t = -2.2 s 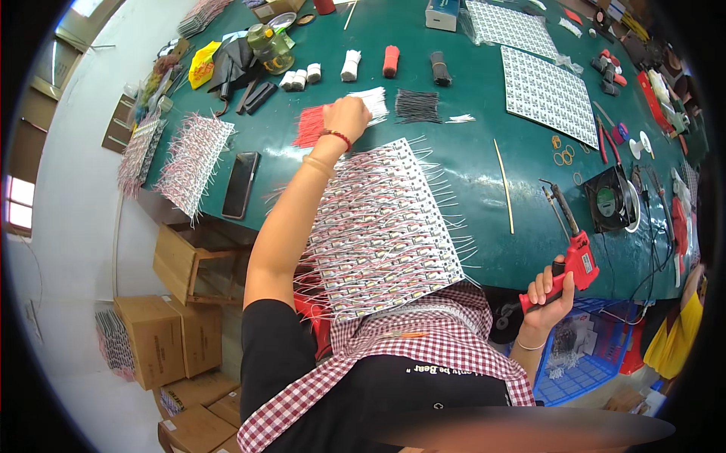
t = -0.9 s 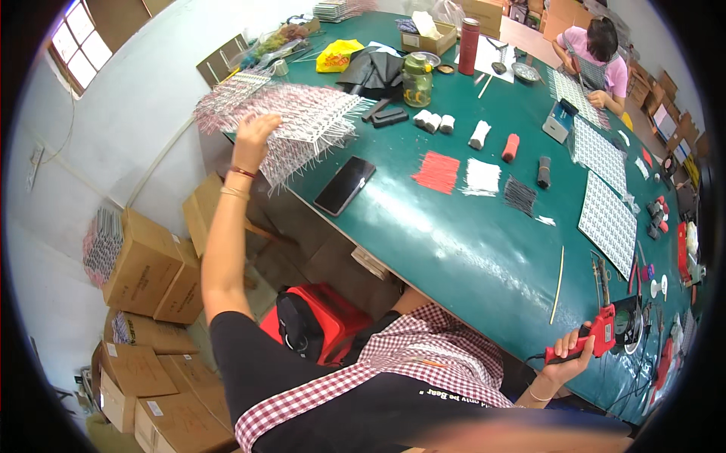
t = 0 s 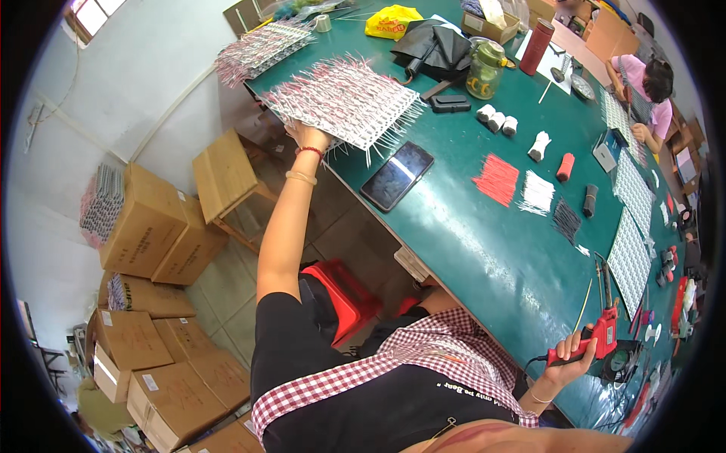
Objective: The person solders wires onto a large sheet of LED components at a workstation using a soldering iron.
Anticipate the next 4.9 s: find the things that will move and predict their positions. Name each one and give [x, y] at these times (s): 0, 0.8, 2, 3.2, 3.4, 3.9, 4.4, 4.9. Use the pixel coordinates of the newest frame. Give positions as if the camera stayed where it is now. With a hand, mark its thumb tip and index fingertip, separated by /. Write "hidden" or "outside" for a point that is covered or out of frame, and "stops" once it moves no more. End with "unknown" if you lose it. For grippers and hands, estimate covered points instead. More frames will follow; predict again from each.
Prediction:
red soldering gun: [605, 333] [596, 340] [614, 347] [611, 409] [605, 405] [582, 351] [621, 360] [612, 376]
bare white LED sheet: [630, 260] [630, 260] [630, 260] [625, 264] [630, 262] [640, 199] [533, 276] [532, 311]
thin wooden stick: [583, 306] [583, 306] [583, 306] [583, 306] [583, 306] [574, 305] [601, 305] [599, 302]
left hand: [335, 117]/[312, 102] [332, 114]/[325, 100] [295, 119]/[289, 136] [591, 238]/[584, 228] [603, 218]/[604, 220] [600, 113]/[604, 103] [523, 183]/[532, 181] [533, 237]/[543, 234]
right hand: [595, 338]/[590, 322] [593, 341]/[588, 325] [591, 347]/[588, 333] [580, 411]/[582, 398] [580, 406]/[582, 392] [582, 356]/[582, 346] [604, 354]/[606, 342] [582, 379]/[581, 368]

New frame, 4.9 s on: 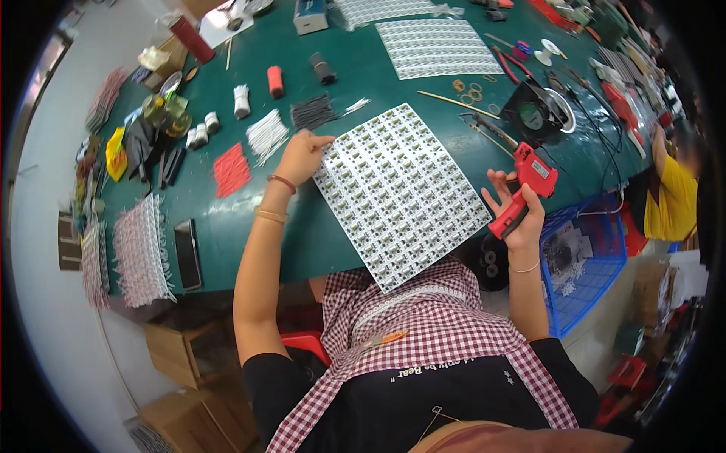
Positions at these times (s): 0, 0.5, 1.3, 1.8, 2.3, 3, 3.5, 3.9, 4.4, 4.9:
red soldering gun: [534, 172] [497, 159] [526, 113] [630, 123] [608, 114] [596, 122] [591, 120] stops
bundle of short white wires: [212, 122] [212, 122] [212, 122] [212, 122] [212, 122] [212, 122] [212, 122] [216, 119] [341, 112] [350, 123]
tan rubber band: hidden hidden hidden hidden hidden hidden hidden hidden [350, 119] [360, 137]
left hand: [321, 153]/[330, 137] [403, 272]/[401, 223] [360, 111]/[356, 104] [328, 89]/[317, 82] [219, 122]/[209, 116] [211, 129]/[203, 129] [228, 123]/[207, 127] [216, 121]/[211, 124] [338, 126]/[360, 120] [358, 142]/[378, 134]
right hand: [528, 186]/[514, 178] [519, 185]/[505, 178] [546, 174]/[530, 165] [624, 190]/[605, 170] [605, 130]/[590, 127] [600, 124]/[596, 130] [622, 123]/[617, 137] [602, 106]/[592, 104] [374, 127]/[372, 98] [374, 138]/[371, 114]

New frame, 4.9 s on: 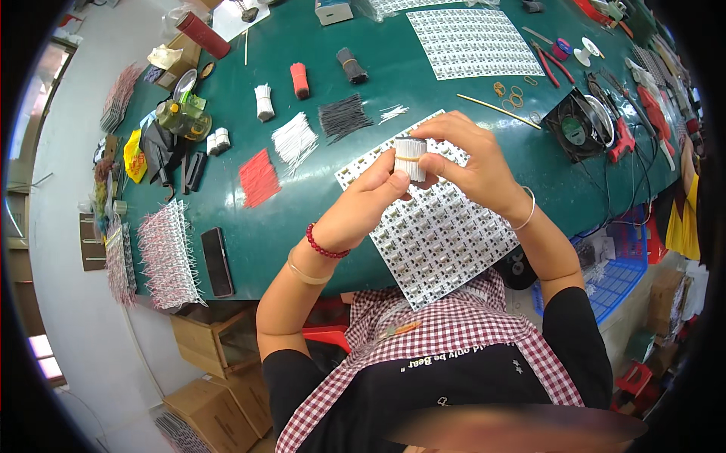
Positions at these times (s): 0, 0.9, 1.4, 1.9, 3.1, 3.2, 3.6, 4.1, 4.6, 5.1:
bundle of short white wires: [410, 160] [408, 111] [406, 110] [405, 105] [406, 103] [407, 103] [400, 88] [401, 97] [399, 93] [398, 91]
tan rubber band: [408, 160] hidden hidden hidden [419, 95] [437, 83] [502, 86] [494, 87] [494, 89] [490, 84]
left hand: [407, 168]/[424, 154] [400, 127]/[394, 111] [397, 119]/[395, 102] [400, 115]/[396, 88] [398, 112]/[396, 85] [398, 111]/[396, 86] [393, 91]/[392, 72] [399, 108]/[396, 79] [399, 103]/[393, 73] [397, 105]/[386, 70]
right hand: [424, 164]/[420, 135] [406, 117]/[414, 109] [406, 115]/[414, 109] [411, 112]/[415, 108] [428, 88]/[425, 90] [449, 79]/[443, 78] [512, 87]/[514, 89] [498, 81]/[499, 80] [500, 92]/[508, 95] [495, 91]/[502, 92]

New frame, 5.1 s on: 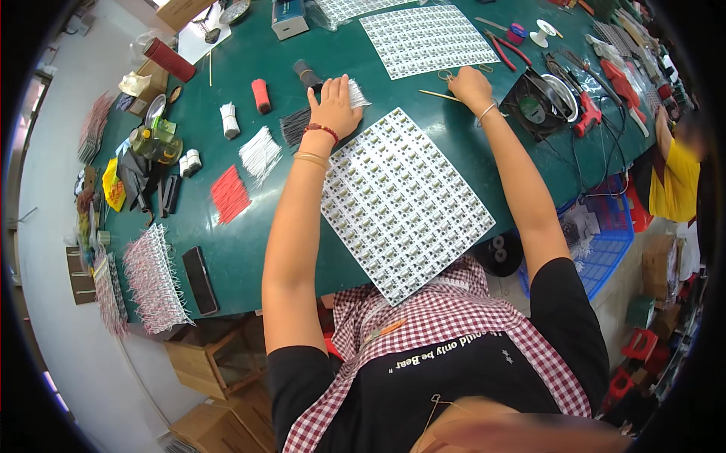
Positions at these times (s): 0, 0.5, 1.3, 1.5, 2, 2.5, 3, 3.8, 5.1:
red soldering gun: [590, 113] [590, 113] [590, 113] [590, 113] [590, 113] [590, 113] [589, 102] [622, 148] [434, 158]
left hand: [356, 108]/[343, 77] [420, 98]/[418, 102] [290, 369]/[290, 381] [285, 451]/[294, 446] outside [347, 243]/[343, 241] [346, 233]/[344, 235] [360, 110]/[363, 106] [405, 222]/[419, 221]
right hand: [452, 83]/[460, 83] [464, 86]/[473, 94] [433, 113]/[426, 105] [434, 117]/[424, 106] [490, 88]/[482, 81] [596, 151]/[599, 149] [586, 115]/[588, 118] [606, 167]/[605, 176] [423, 200]/[424, 189]

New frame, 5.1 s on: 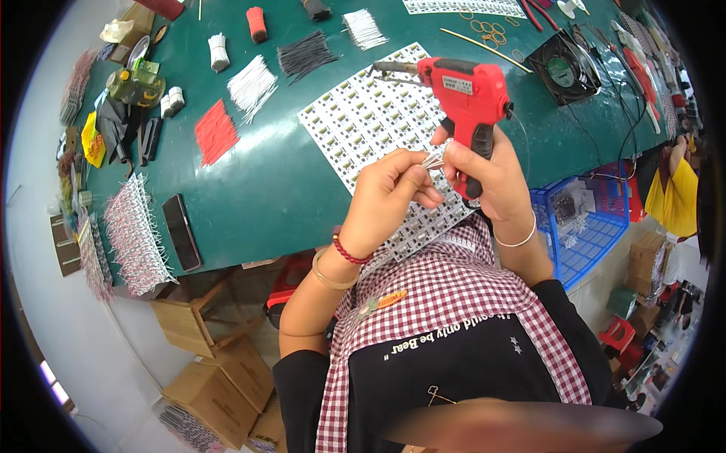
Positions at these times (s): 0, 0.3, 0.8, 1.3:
red soldering gun: [468, 96] [464, 111] [491, 155] [543, 182]
small pinch of white wires: [432, 161] [432, 170] [446, 206] [388, 269]
left hand: [423, 167]/[438, 167] [423, 179]/[427, 172] [436, 213]/[439, 204] [387, 269]/[390, 268]
right hand: [451, 143]/[449, 131] [446, 159]/[443, 141] [452, 197]/[454, 190] [521, 203]/[515, 173]

